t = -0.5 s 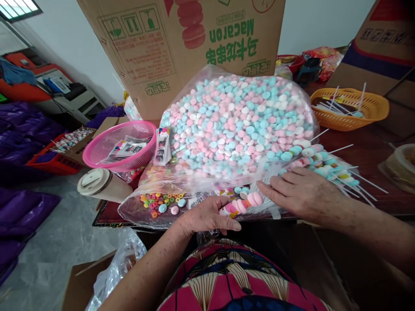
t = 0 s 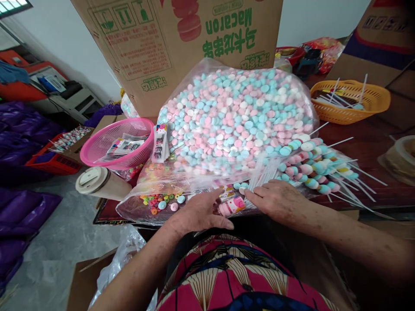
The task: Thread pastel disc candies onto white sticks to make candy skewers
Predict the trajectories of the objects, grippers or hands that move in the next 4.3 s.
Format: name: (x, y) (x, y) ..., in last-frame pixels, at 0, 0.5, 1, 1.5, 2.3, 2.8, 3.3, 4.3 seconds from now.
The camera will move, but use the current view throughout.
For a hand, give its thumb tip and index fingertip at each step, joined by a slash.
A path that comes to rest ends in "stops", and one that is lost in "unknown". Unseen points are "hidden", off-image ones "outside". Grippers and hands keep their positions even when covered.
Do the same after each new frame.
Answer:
pink and blue candy skewer: (227, 208) (222, 214) (221, 215) (202, 220) (189, 245) (193, 231) (165, 242) (183, 235)
printed clear candy wrapper: (230, 207) (222, 214) (222, 214) (203, 218) (189, 245) (193, 231) (165, 243) (183, 238)
left hand: (236, 228)/(232, 200) (231, 228)/(231, 214) (220, 208)/(223, 218) (208, 208)/(209, 220) (206, 228)/(202, 237) (184, 227)/(189, 224) (168, 218)/(171, 223) (182, 216)/(184, 225)
right hand: (256, 198)/(244, 194) (245, 201)/(244, 205) (233, 212)/(234, 219) (219, 208)/(217, 200) (201, 226)/(195, 224) (186, 219)/(195, 234) (177, 184)/(175, 186) (190, 214)/(189, 194)

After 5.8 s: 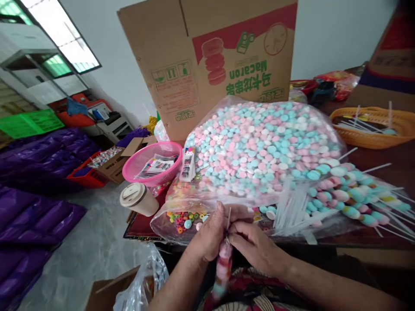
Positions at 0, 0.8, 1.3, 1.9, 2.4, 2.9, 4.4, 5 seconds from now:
pink and blue candy skewer: (224, 263) (243, 206) (312, 210) hidden hidden hidden hidden hidden
printed clear candy wrapper: (223, 266) (244, 204) (312, 210) hidden hidden hidden hidden hidden
printed clear candy wrapper: hidden hidden hidden hidden hidden (243, 206) (263, 213) (289, 210)
large clear bag of pastel candies: (254, 151) (254, 151) (254, 151) (268, 144) (257, 143) stops
left hand: (222, 201)/(243, 211) (246, 204)/(254, 206) (294, 243)/(283, 242) (219, 179)/(219, 173) (237, 216)/(233, 211) (234, 212)/(234, 212) (268, 225)/(269, 232) (280, 208)/(276, 217)
right hand: (232, 221)/(238, 233) (244, 211)/(244, 220) (312, 210)/(305, 203) (273, 221)/(271, 224) (260, 189)/(257, 191) (270, 205)/(261, 200) (270, 217)/(274, 221) (297, 196)/(308, 217)

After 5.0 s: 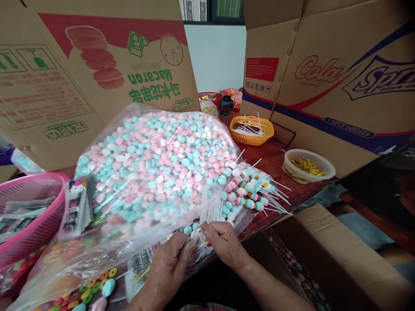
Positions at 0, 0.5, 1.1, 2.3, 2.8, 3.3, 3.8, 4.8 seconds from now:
blue and white candy skewer: hidden hidden (195, 224) (180, 257) (172, 278) (170, 263) (164, 284) (160, 286)
printed clear candy wrapper: (200, 242) (178, 229) (165, 247) (174, 266) (168, 287) (165, 267) (166, 285) (160, 286)
left hand: (191, 244)/(191, 255) (163, 245)/(170, 241) (150, 263)/(161, 264) (191, 278)/(190, 259) outside/(186, 281) (181, 281)/(172, 268) outside/(181, 279) (182, 292)/(180, 279)
right hand: (202, 225)/(216, 242) (234, 152)/(234, 155) (231, 199)/(225, 205) (193, 219)/(204, 230) (190, 226)/(198, 237) (192, 228)/(199, 243) (176, 244)/(191, 261) (161, 266)/(178, 283)

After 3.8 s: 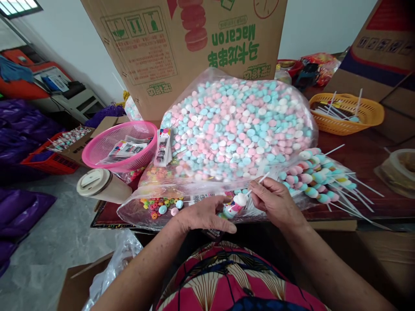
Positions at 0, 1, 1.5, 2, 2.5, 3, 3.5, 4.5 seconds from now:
blue and white candy skewer: (233, 207) (227, 208) (227, 218) (232, 223) (232, 210) (218, 208) (206, 236) (191, 230)
printed clear candy wrapper: (231, 210) (227, 208) (227, 218) (232, 223) (232, 210) (218, 208) (206, 236) (191, 230)
left hand: (242, 234)/(240, 212) (244, 218)/(238, 212) (234, 205)/(238, 203) (238, 205)/(235, 207) (227, 196)/(229, 201) (223, 205)/(226, 216) (219, 221)/(219, 228) (194, 232)/(197, 238)
right hand: (248, 185)/(256, 202) (235, 194)/(244, 210) (240, 192)/(252, 208) (236, 194)/(247, 209) (234, 194)/(245, 207) (225, 204)/(229, 208) (223, 207)/(216, 201) (201, 214)/(201, 220)

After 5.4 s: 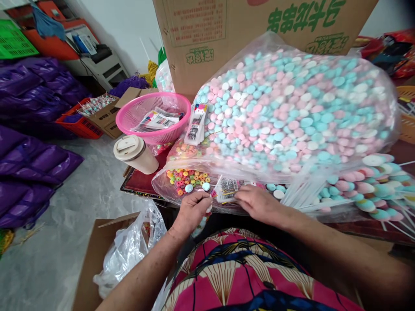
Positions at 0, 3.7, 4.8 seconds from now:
left hand: (213, 199)/(214, 205) (243, 182)/(242, 180) (270, 179)/(261, 186)

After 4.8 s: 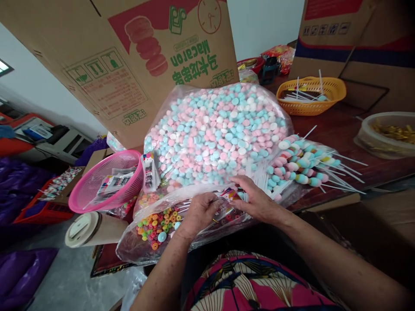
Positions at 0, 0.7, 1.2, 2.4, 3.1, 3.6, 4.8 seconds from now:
pink, yellow and blue candy skewer: hidden hidden hidden (290, 176) (268, 202) (256, 220) (237, 225)
printed clear candy wrapper: (227, 197) (244, 198) (249, 196) (240, 197) (242, 208) (247, 223) (224, 227)
left hand: (221, 199)/(219, 208) (240, 208)/(237, 213) (247, 205)/(243, 214) (225, 201)/(233, 207) (246, 226)/(240, 200) (265, 246)/(253, 227) (231, 248)/(225, 235)
right hand: (231, 198)/(226, 184) (244, 206)/(246, 207) (256, 192)/(267, 204) (334, 177)/(313, 171) (303, 198)/(286, 197) (283, 211)/(273, 215) (271, 221)/(258, 223)

